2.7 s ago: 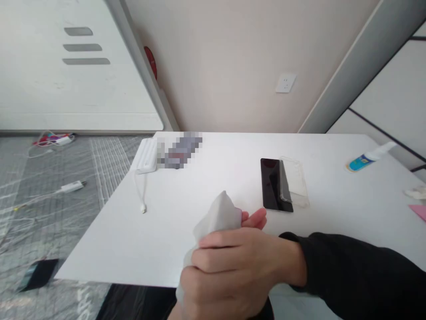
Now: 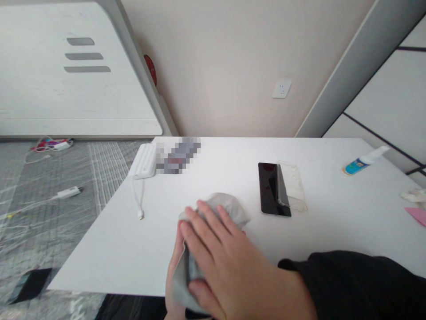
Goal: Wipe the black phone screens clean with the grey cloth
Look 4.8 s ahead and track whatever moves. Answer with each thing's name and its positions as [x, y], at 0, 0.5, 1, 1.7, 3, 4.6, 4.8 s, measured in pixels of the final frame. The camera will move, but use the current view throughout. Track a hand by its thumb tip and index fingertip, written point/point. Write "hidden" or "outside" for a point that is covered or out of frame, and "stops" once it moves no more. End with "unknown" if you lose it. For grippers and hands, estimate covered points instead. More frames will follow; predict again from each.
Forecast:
grey cleaning cloth: [208, 238] [195, 221] [241, 191] stops
black phone with pale pink edges: [198, 313] [206, 272] [211, 256] [213, 253] [233, 229] [286, 188] [296, 183]
clear phone case: [292, 186] [292, 186] [292, 185] [289, 197] [236, 231] [286, 188] [296, 183]
left hand: [180, 232]/[210, 228] [180, 229]/[201, 211] [207, 237]/[224, 215] [210, 231]/[216, 222] [234, 263]/[228, 218] [237, 237]/[238, 206] [241, 233]/[239, 208]
right hand: [189, 272]/[184, 219] [194, 246]/[182, 209] [268, 160]/[266, 157] [277, 171]/[280, 175] [230, 197]/[224, 199] [272, 163]/[269, 167] [287, 162]/[279, 163]

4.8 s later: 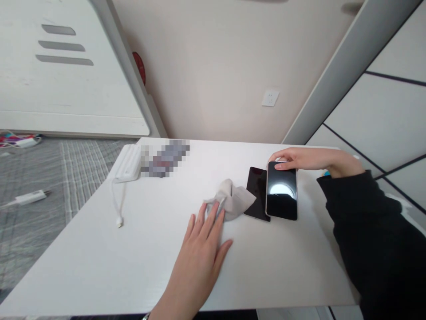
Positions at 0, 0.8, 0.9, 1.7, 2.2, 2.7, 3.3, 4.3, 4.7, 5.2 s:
grey cleaning cloth: [230, 199] [176, 244] [178, 243] [196, 238] [209, 237] [203, 233] [206, 222] [203, 225] [200, 230] [190, 242]
black phone with pale pink edges: [282, 189] [271, 193] stops
all-black phone: [258, 194] [257, 194] [255, 194] [201, 228] [201, 228] [201, 228] [201, 228] [192, 258] [201, 267] [210, 208]
clear phone case: [282, 189] [271, 193] stops
left hand: [228, 240]/[228, 213] [167, 243]/[171, 242] unknown
right hand: [274, 168]/[267, 169] [260, 187]/[252, 169] [256, 191]/[247, 171] [208, 220]/[218, 223] [214, 225]/[213, 212] [213, 212]/[218, 216] [213, 201]/[208, 192] [203, 223]/[200, 195] [202, 224]/[202, 194] [191, 244]/[189, 208]

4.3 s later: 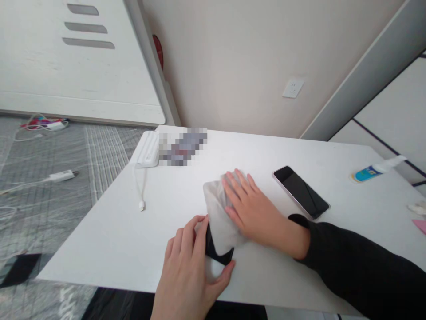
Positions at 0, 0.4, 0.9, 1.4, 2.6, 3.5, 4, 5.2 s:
grey cleaning cloth: [224, 215] [221, 220] [212, 231] [214, 225] [217, 227] [232, 200] [229, 218] [232, 202]
all-black phone: [217, 247] [227, 257] [239, 198] [245, 190] [251, 189] [229, 237] [218, 238] [229, 232]
left hand: [222, 257]/[210, 220] [224, 258]/[214, 225] [222, 250]/[195, 212] [228, 251]/[195, 211] [226, 251]/[195, 210] [227, 250]/[199, 208] stops
right hand: [222, 213]/[219, 185] [221, 214]/[221, 184] [210, 232]/[208, 197] [210, 226]/[211, 191] [215, 231]/[213, 191] [226, 210]/[225, 175] [227, 218]/[225, 171] [228, 199]/[228, 173]

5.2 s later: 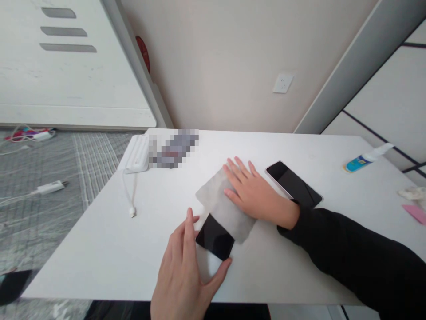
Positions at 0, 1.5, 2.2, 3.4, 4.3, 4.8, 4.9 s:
grey cleaning cloth: [225, 203] [230, 192] [225, 203] [222, 227] stops
all-black phone: [217, 235] [217, 233] [215, 243] [237, 188] [236, 187] [229, 181] [234, 185]
left hand: [222, 252]/[189, 213] [221, 250]/[191, 212] [220, 251]/[191, 212] [219, 253]/[190, 214] [222, 254]/[193, 216] [215, 252]/[213, 222] [215, 252]/[214, 223]
right hand: [221, 199]/[220, 173] [207, 218]/[207, 186] [203, 237]/[198, 198] [203, 240]/[199, 200] [199, 257]/[196, 203] [213, 215]/[211, 183] [213, 217]/[209, 186]

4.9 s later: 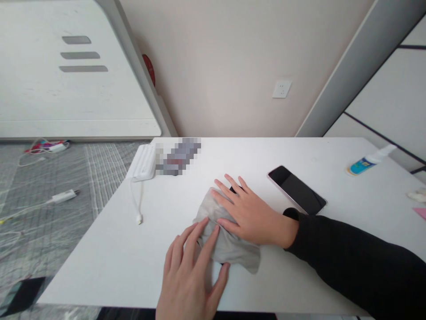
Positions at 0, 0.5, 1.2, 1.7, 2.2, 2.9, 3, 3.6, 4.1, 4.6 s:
grey cleaning cloth: [226, 231] [227, 230] [226, 217] [231, 207] [234, 202] [214, 240] [226, 213] [231, 211] [229, 228] [223, 225]
all-black phone: [237, 190] [243, 190] [214, 242] [218, 235] [220, 233] [238, 195] [217, 243] [217, 239] [212, 250] [239, 193]
left hand: [220, 258]/[218, 228] [222, 255]/[198, 220] [224, 254]/[194, 220] [224, 253]/[195, 220] [224, 253]/[195, 220] [224, 254]/[196, 220] stops
right hand: [217, 222]/[213, 192] [214, 227]/[209, 193] [225, 201]/[216, 184] [226, 194]/[223, 171] [227, 193]/[224, 168] [208, 229]/[201, 202] [218, 205]/[214, 182] [223, 203]/[215, 194] [213, 230]/[207, 201] [207, 246]/[203, 205]

